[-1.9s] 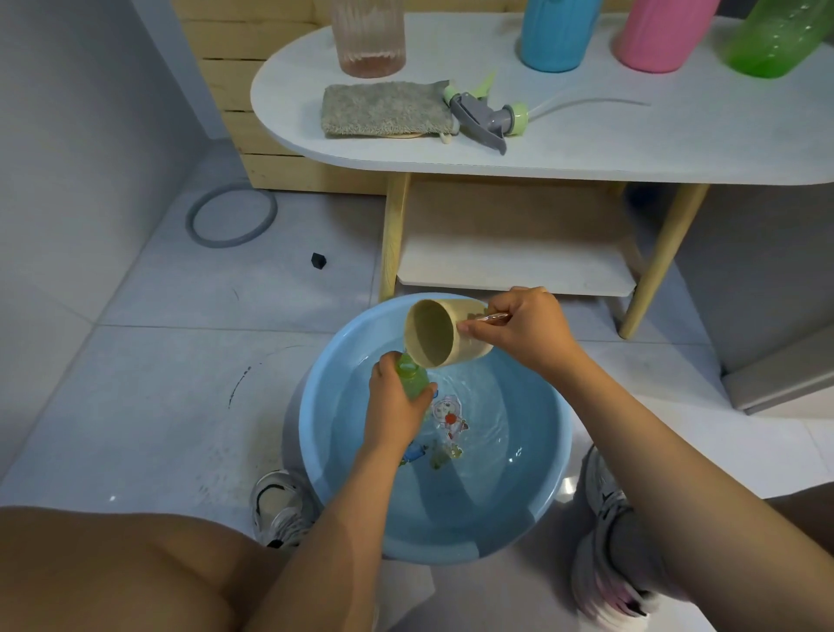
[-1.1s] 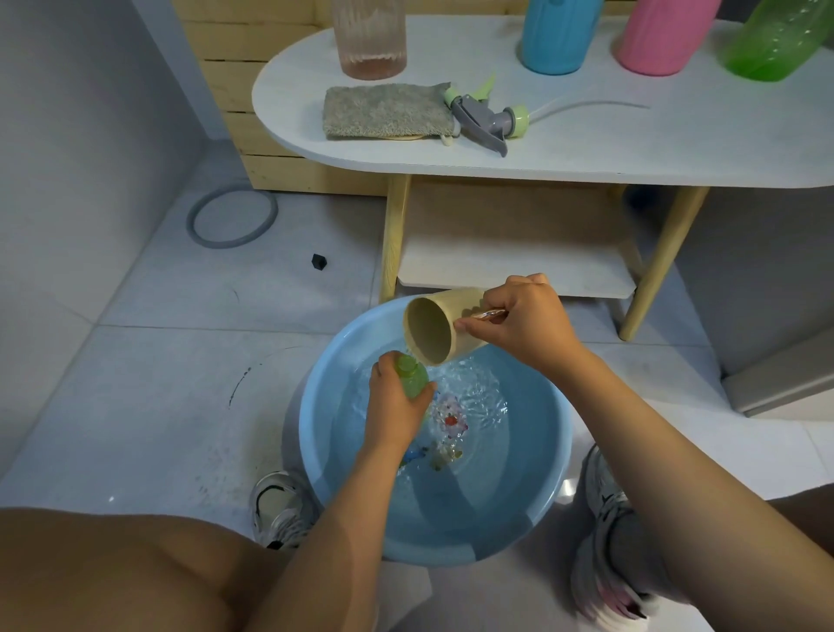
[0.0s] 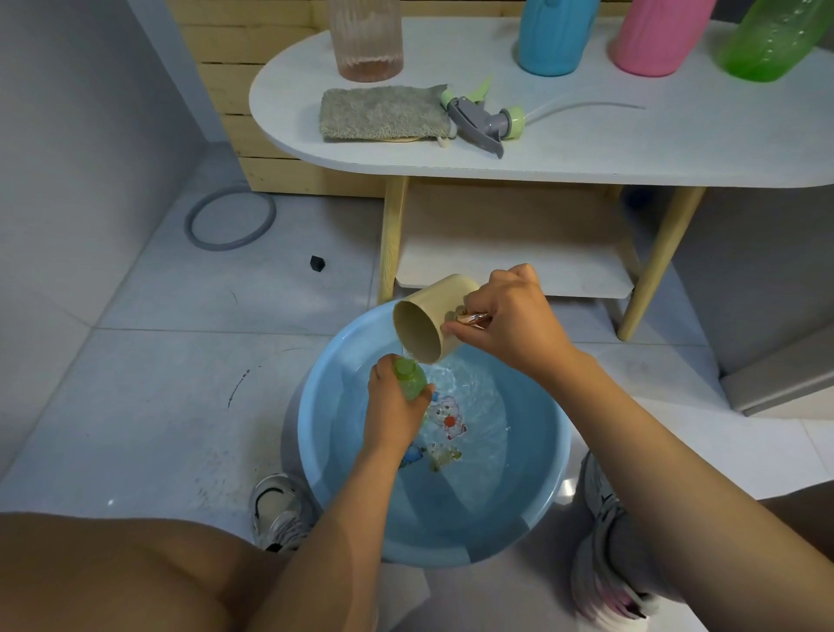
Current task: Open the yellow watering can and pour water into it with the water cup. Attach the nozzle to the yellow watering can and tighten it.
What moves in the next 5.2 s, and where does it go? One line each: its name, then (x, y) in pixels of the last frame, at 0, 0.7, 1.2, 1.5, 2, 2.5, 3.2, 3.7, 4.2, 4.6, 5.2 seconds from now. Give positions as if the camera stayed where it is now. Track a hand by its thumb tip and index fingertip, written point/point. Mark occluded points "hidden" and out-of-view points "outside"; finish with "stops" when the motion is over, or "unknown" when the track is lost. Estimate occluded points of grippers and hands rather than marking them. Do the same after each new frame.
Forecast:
yellow-green translucent spray bottle body: (410, 382) (411, 383) (412, 381) (411, 381) (410, 379) (414, 372) (405, 269) (581, 72) (611, 74) (618, 82) (644, 38)
beige mug with copper ring handle: (435, 318) (430, 315) (424, 313) (418, 312) (425, 303) (467, 308) (482, 225) (675, 63) (714, 75) (733, 55) (732, 53)
left hand: (431, 382)/(404, 363) (431, 382)/(402, 362) (428, 382)/(402, 362) (427, 380)/(402, 362) (426, 376)/(404, 361) (429, 370)/(405, 346) (428, 226)/(390, 186) (554, 80)/(513, 38) (578, 93)/(546, 53) (585, 103)/(553, 67) (631, 50)/outside
right hand: (445, 318)/(478, 327) (448, 319)/(478, 333) (439, 321)/(470, 335) (435, 321)/(467, 335) (444, 316)/(475, 330) (478, 305)/(511, 328) (556, 165)/(599, 210) (777, 21)/(761, 60) (754, 71)/(704, 108) (749, 46)/(798, 27) (539, 168)/(564, 87)

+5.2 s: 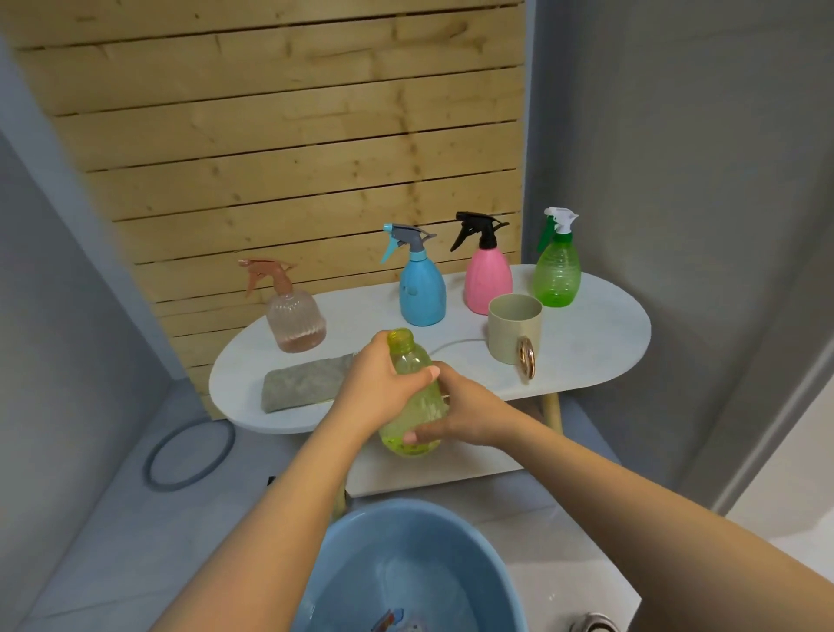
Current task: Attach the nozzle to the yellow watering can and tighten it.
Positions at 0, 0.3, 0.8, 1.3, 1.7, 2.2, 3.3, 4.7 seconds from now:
yellow-green translucent spray bottle body: (413, 401) (433, 360) (439, 330) stops
gray spray nozzle with light green trigger: (377, 374) (377, 374) (377, 374) (394, 388) (356, 365) (315, 363) (499, 241) (533, 236)
left hand: (436, 364)/(410, 335) (459, 344)/(431, 305) (402, 369)/(399, 324) (408, 399)/(391, 386) (373, 378)/(353, 361) (327, 348)/(325, 366) (401, 301)/(401, 275) (427, 277)/(431, 277)
right hand: (404, 436)/(414, 372) (426, 391)/(437, 347) (424, 359)/(446, 316) (432, 351)/(465, 317) (436, 344)/(441, 319) (349, 349)/(324, 326) (497, 239)/(487, 247) (537, 237)/(523, 234)

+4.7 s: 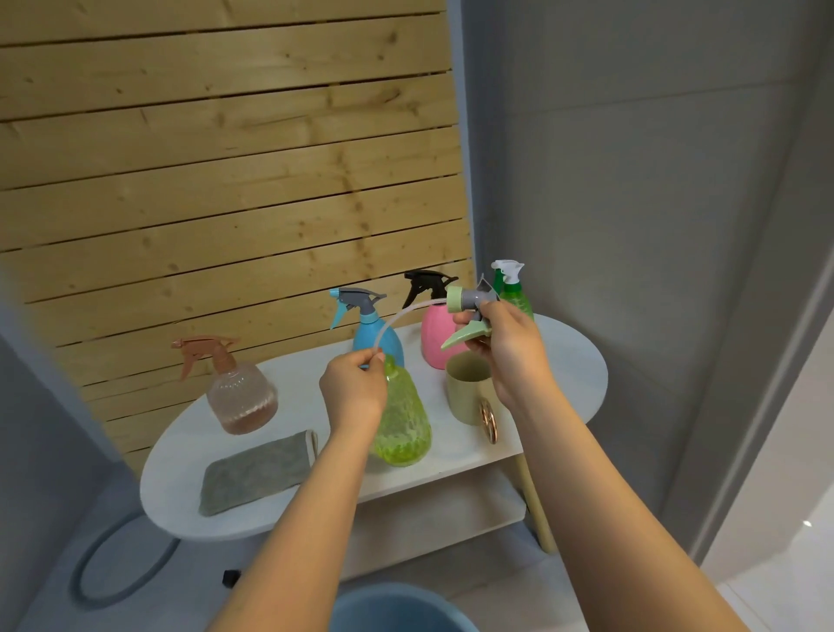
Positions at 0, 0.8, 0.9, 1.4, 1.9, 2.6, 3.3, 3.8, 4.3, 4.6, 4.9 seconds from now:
yellow-green translucent spray bottle body: (401, 417) (401, 417) (401, 417) (401, 417) (401, 417) (401, 417) (401, 417) (401, 417) (401, 417) (401, 417) (379, 419)
gray spray nozzle with light green trigger: (477, 302) (389, 337) (386, 335) (388, 341) (383, 337) (388, 331) (386, 331) (386, 332) (385, 334) (384, 334) (378, 336)
left hand: (375, 349)/(380, 347) (372, 363)/(368, 344) (373, 360)/(370, 346) (377, 365)/(372, 345) (384, 355)/(391, 352) (390, 359)/(384, 345) (403, 357)/(387, 346) (393, 361)/(387, 348) (390, 364)/(381, 351) (385, 364)/(379, 341) (377, 374)/(361, 371)
right hand: (481, 304)/(467, 303) (382, 347)/(387, 335) (381, 350)/(385, 335) (377, 357)/(392, 350) (384, 334)/(394, 337) (396, 334)/(400, 350) (406, 331)/(406, 345) (407, 330)/(406, 341) (403, 334)/(403, 345) (403, 339)/(405, 342) (396, 409)/(387, 374)

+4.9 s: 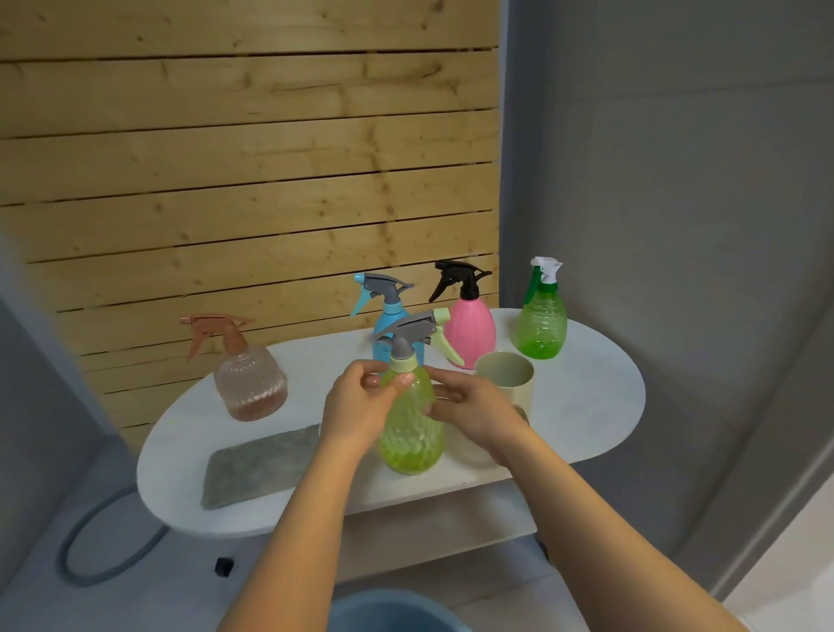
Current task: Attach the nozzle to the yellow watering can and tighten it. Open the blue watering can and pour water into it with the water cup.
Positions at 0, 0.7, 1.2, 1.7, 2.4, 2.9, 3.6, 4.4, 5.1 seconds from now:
yellow-green translucent spray bottle body: (410, 422) (357, 381) (329, 361) (330, 350) stops
gray spray nozzle with light green trigger: (413, 330) (335, 313) (298, 290) stops
blue spray bottle body: (390, 334) (390, 334) (390, 334) (382, 336) (383, 369) (411, 554) (414, 579) (410, 525) (465, 514)
gray spray nozzle with blue trigger: (382, 288) (382, 288) (382, 288) (382, 286) (379, 302) (341, 420) (323, 525) (300, 482) (317, 461)
left hand: (407, 372)/(388, 366) (328, 384)/(332, 373) (314, 369)/(317, 347) (321, 378)/(317, 360) (335, 371)/(338, 351) (303, 426)/(293, 397) (319, 490)/(288, 549) (278, 471)/(281, 501) (319, 471)/(321, 477)
right hand: (425, 411)/(415, 371) (357, 402)/(371, 376) (330, 392)/(334, 367) (383, 355)/(410, 338) (370, 370)/(412, 341) (379, 520)/(404, 455) (423, 574)/(383, 472) (417, 535)/(392, 434) (422, 490)/(449, 419)

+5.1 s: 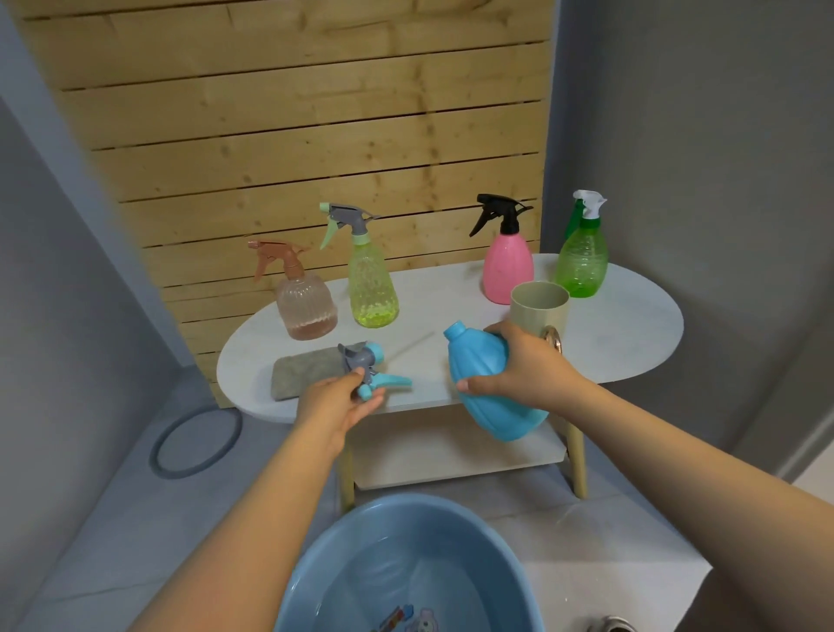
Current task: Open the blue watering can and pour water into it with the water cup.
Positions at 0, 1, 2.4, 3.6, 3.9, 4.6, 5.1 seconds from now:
beige mug with copper ring handle: (538, 311) (538, 311) (441, 417) (420, 568) (414, 601) (403, 577) (407, 554)
blue spray bottle body: (493, 382) (472, 374) (341, 468) (352, 624) (351, 622) (354, 606) (367, 604)
gray spray nozzle with blue trigger: (364, 366) (407, 364) stops
left hand: (366, 369)/(367, 375) (482, 391)/(457, 334) (363, 474)/(303, 436) outside/(329, 608) outside/(324, 607) (387, 619)/(332, 586) (397, 620)/(343, 577)
right hand: (455, 381)/(482, 330) (464, 345)/(456, 332) (484, 391)/(501, 433) (428, 584)/(427, 579) (423, 600)/(428, 609) (430, 559)/(447, 575) (423, 542)/(465, 548)

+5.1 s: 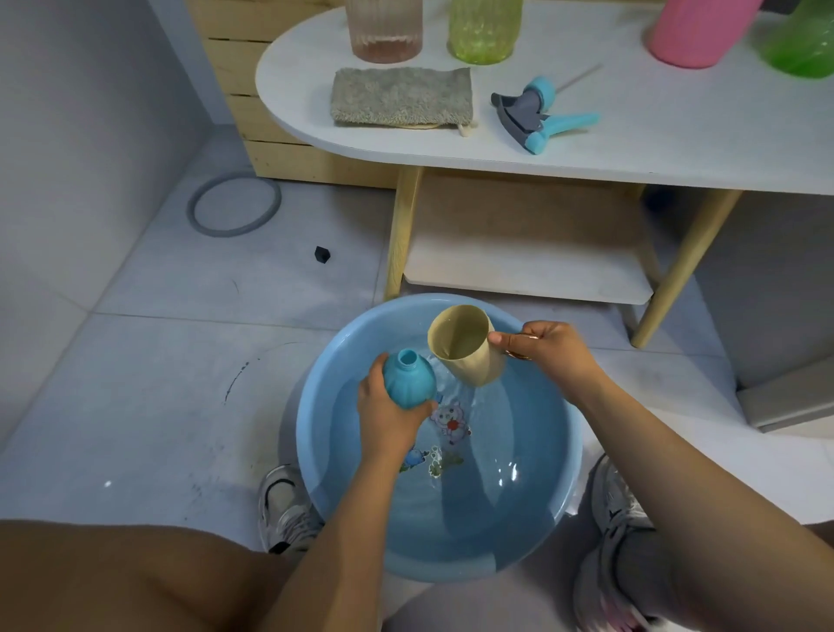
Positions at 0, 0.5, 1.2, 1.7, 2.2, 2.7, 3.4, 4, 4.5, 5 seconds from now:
beige mug with copper ring handle: (465, 344) (462, 332) (465, 328) (466, 323) (462, 323) (463, 321) (464, 316) (461, 314) (459, 311) (455, 307)
blue spray bottle body: (409, 379) (417, 377) (416, 377) (417, 376) (418, 375) (419, 376) (423, 376) stops
left hand: (437, 399)/(387, 351) (441, 397)/(395, 347) (438, 402)/(395, 351) (439, 399)/(396, 349) (439, 399)/(397, 347) (442, 400)/(397, 348) (446, 400)/(403, 348) stops
right hand: (487, 337)/(537, 352) (476, 328)/(535, 338) (476, 325)/(527, 332) (473, 318)/(517, 323) (467, 320)/(524, 324) (465, 318)/(499, 317) (462, 313)/(498, 310) (460, 319)/(487, 313) (460, 322)/(486, 314) (465, 324)/(494, 325)

